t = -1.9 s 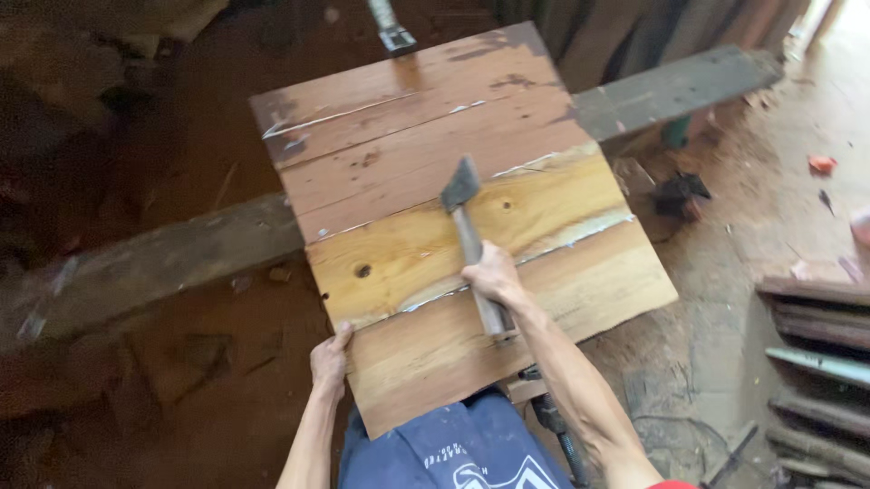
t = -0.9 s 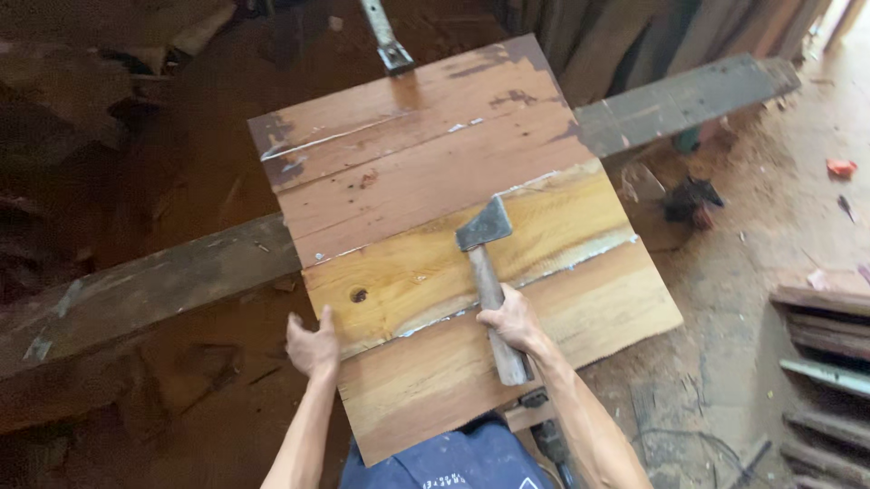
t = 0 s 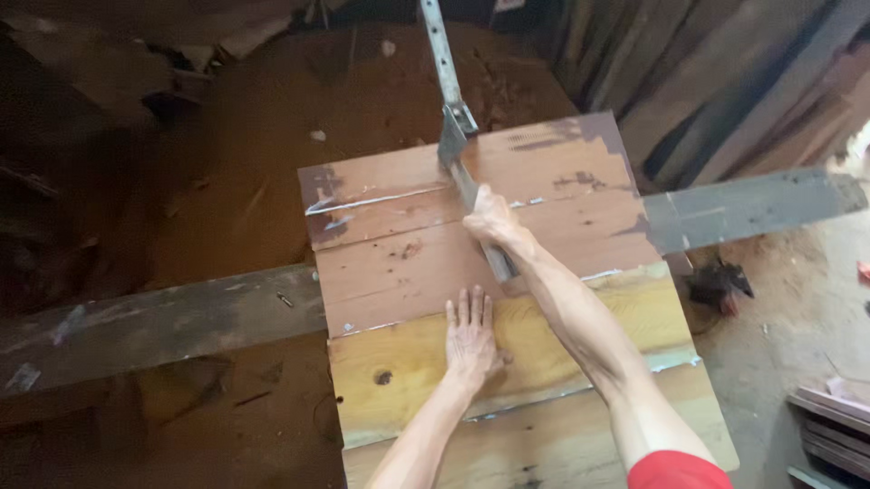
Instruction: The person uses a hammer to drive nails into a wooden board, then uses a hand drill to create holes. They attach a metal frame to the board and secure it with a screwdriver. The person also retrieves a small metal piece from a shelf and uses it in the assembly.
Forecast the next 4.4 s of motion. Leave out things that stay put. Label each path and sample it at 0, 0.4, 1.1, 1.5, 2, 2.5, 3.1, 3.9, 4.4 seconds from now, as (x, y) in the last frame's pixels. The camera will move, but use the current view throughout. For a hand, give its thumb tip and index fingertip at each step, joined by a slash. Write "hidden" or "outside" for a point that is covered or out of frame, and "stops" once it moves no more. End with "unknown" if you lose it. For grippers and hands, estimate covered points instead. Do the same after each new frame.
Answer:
hatchet with wooden handle: (472, 194) (619, 78) (538, 151) (484, 179) (511, 256) (494, 281) (466, 259) (507, 257) (546, 318)
left hand: (512, 357)/(485, 291) (509, 357)/(485, 292) (509, 355)/(485, 290) (506, 342)/(485, 283) (507, 355)/(485, 294) (331, 251)/(304, 256) (325, 233)/(315, 239) (319, 240)/(297, 247) (347, 460)/(349, 481)
right hand: (475, 213)/(483, 196) (579, 103)/(621, 72) (525, 191)/(541, 168) (489, 208)/(501, 183) (508, 280)/(520, 257) (479, 309)/(489, 287) (465, 284)/(478, 258) (505, 284)/(519, 269) (577, 376)/(587, 355)

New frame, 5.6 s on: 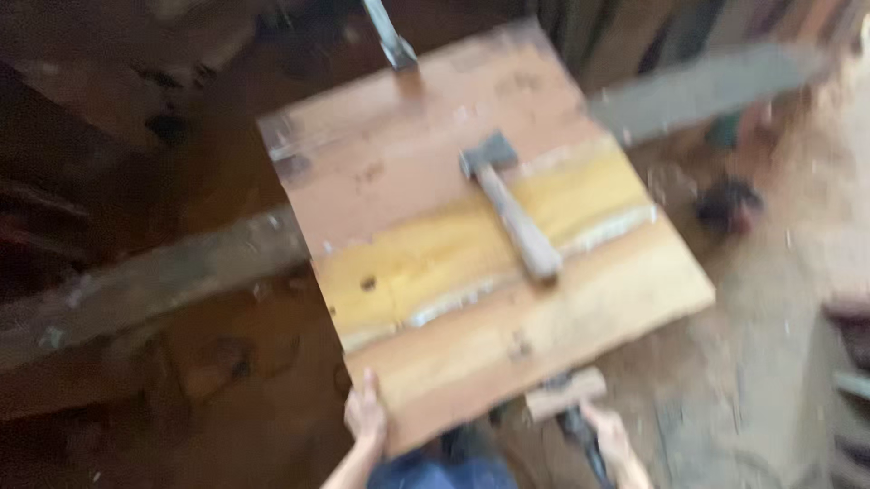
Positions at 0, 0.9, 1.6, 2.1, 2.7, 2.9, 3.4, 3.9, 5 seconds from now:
silver bar clamp with screw handle: (582, 432) (571, 420) (576, 435) (592, 438) (653, 446) (654, 434) (645, 432) (606, 417) (613, 430)
left hand: (367, 377)/(351, 392) (491, 342)/(478, 293) (496, 342)/(484, 289) (493, 343)/(482, 290) (507, 342)/(500, 287) (505, 343)/(497, 288) (506, 342)/(500, 288) (564, 417)/(592, 365) (586, 391)/(594, 375)
right hand: (578, 399)/(563, 405) (534, 467)/(533, 470) outside outside outside outside outside (604, 473)/(673, 479) (630, 428)/(629, 441)

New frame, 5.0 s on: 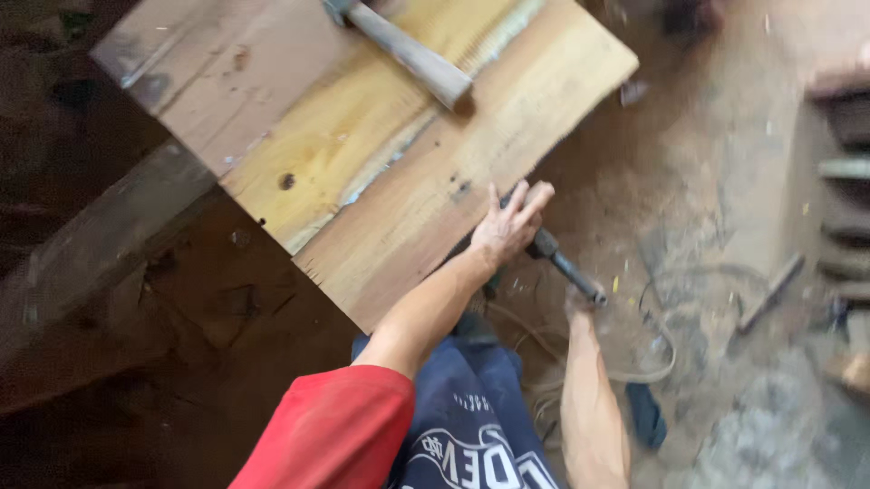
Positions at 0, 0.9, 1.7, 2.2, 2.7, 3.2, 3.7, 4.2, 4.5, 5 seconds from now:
hatchet with wooden handle: (401, 48) (401, 48) (292, 100) (259, 65) (275, 93) (269, 163) (131, 227) (116, 236) (106, 238) hidden
left hand: (527, 229)/(533, 212) (317, 232)/(301, 231) (194, 114)/(212, 123) (202, 121)/(210, 123) (196, 118)/(201, 118) (167, 115)/(182, 117) (92, 251)/(110, 251) (119, 273)/(90, 255) (116, 277)/(77, 256) (261, 358)/(275, 339)
right hand: (580, 254)/(581, 265) (500, 152)/(515, 128) (285, 134)/(302, 127) (274, 123)/(290, 85) (273, 137)/(308, 104) (256, 189)/(277, 179) (119, 265)/(155, 248) (191, 294)/(211, 284) (333, 413)/(335, 412) (283, 463)/(294, 458)

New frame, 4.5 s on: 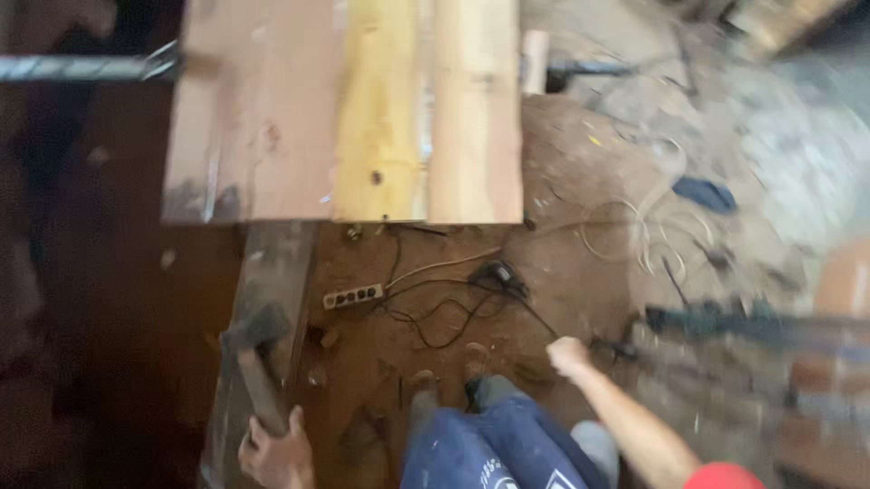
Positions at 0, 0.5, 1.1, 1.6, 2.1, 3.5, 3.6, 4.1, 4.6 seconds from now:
long dark steel bar clamp: (775, 333) (775, 333) (775, 333) (775, 333) (775, 333) outside outside outside outside
left hand: (298, 412)/(255, 423) (464, 355)/(456, 337) (706, 423)/(687, 406) (599, 368)/(595, 351) (494, 353)/(485, 342) (657, 251)/(642, 246) (664, 248)/(649, 243) (612, 267)/(596, 265) (671, 243)/(648, 234)
right hand: (552, 340)/(551, 343) (564, 411)/(564, 405) (757, 482)/(753, 476) (743, 452)/(744, 450) (703, 418)/(702, 415) outside outside outside (852, 128)/(862, 121)

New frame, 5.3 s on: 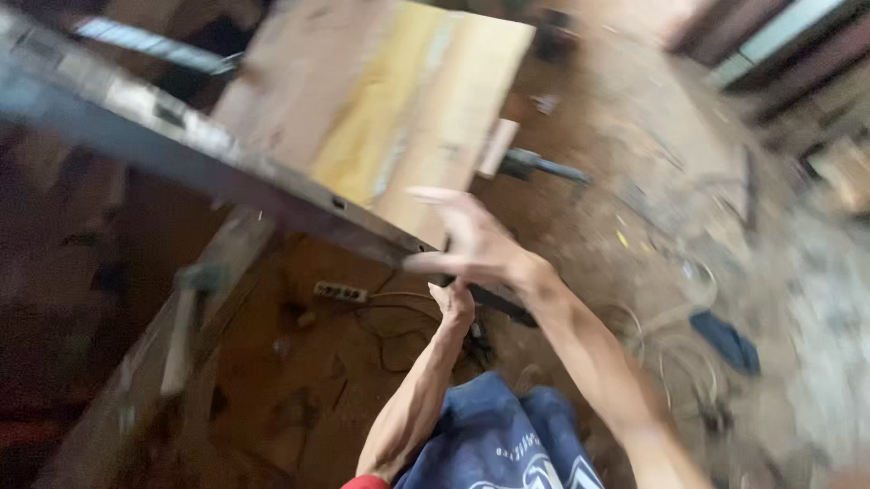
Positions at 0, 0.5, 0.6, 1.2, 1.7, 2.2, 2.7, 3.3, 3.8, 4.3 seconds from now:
long dark steel bar clamp: (313, 211) (328, 259) (339, 276) (300, 345) (293, 358) (283, 361) (231, 311) (261, 284) (272, 289) (303, 288)
left hand: (464, 258)/(436, 254) (385, 275)/(380, 276) (389, 282)/(380, 281) (250, 305)/(247, 303) (220, 344)/(231, 347) (257, 346)/(262, 347) (281, 325)/(288, 327) (288, 294)/(295, 297) (311, 305)/(318, 309) (447, 353)/(445, 345)
right hand: (419, 268)/(423, 193) (508, 368)/(503, 330) (500, 363)/(492, 320) (528, 319)/(534, 319) (543, 343)/(551, 367) (533, 362)/(549, 321) (445, 399)/(448, 371) (433, 405)/(443, 363) (449, 425)/(447, 395) (462, 370)/(455, 345)

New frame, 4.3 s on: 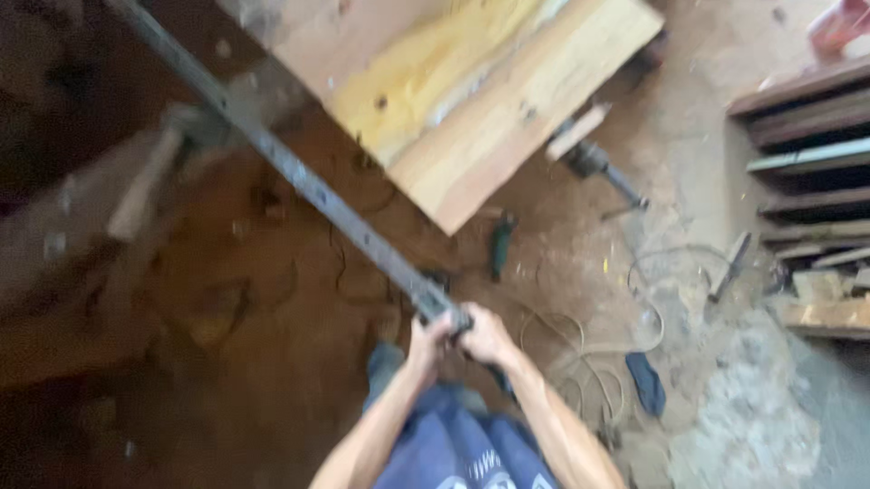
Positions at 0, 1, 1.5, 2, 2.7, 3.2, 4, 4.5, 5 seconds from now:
long dark steel bar clamp: (306, 183) (315, 192) (272, 146) (261, 115) (270, 108) (282, 104) (295, 109) (293, 116) (309, 123)
left hand: (451, 317)/(447, 307) (349, 219)/(363, 227) (335, 221)/(350, 225) (252, 107)/(262, 113) outside outside outside (234, 63)/(239, 74) (367, 136)/(364, 156)
right hand: (457, 338)/(455, 310) (486, 391)/(483, 348) (407, 351)/(399, 295) (367, 261)/(372, 240) (306, 157)/(318, 143) (350, 183)/(351, 192) (416, 225)/(434, 225) (415, 225)/(436, 221) (395, 245)/(404, 244)

